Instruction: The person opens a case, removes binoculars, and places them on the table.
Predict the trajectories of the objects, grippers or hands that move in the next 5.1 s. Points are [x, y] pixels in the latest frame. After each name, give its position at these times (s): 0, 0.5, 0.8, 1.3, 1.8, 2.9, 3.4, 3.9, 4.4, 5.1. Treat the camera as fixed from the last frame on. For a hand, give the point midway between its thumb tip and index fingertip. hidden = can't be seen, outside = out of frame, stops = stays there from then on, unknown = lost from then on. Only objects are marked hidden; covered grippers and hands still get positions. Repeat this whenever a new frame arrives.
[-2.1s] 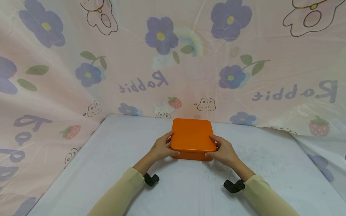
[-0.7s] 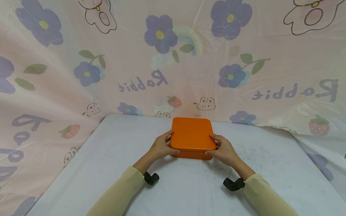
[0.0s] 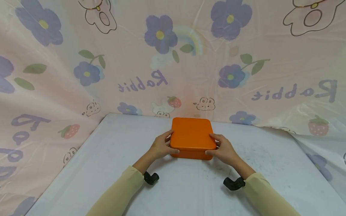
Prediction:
orange square case lid: [193, 133] [193, 133] [193, 133] [193, 131] [187, 127] [156, 125] [143, 129] [134, 136] [132, 141] [131, 147]
left hand: [178, 141] [178, 141] [178, 140] [178, 139] [172, 135] [140, 138] [126, 140] [118, 147] [117, 153] [117, 159]
right hand: [210, 143] [210, 143] [210, 141] [210, 140] [205, 135] [174, 130] [161, 134] [153, 140] [150, 146] [148, 151]

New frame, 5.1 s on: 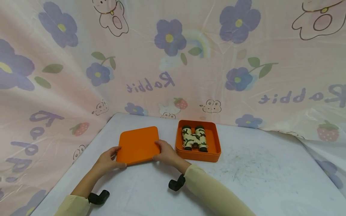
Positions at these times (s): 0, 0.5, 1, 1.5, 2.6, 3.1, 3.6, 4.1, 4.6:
left hand: [124, 157] [125, 159] [126, 159] [128, 153] [160, 135] [171, 134] [178, 136] [181, 138] [183, 139]
right hand: [155, 150] [155, 153] [156, 154] [154, 153] [188, 141] [195, 138] [194, 139] stops

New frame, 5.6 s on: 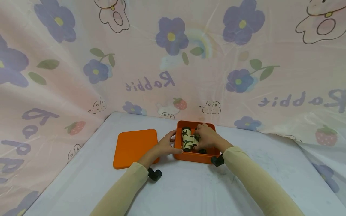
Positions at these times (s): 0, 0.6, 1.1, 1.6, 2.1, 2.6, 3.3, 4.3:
camouflage binoculars: [192, 140] [193, 138] [195, 135] [199, 130] [209, 128] [221, 129] [234, 134] [236, 143]
right hand: [195, 143] [196, 140] [198, 137] [203, 133] [212, 131] [224, 131] [238, 136] [240, 144]

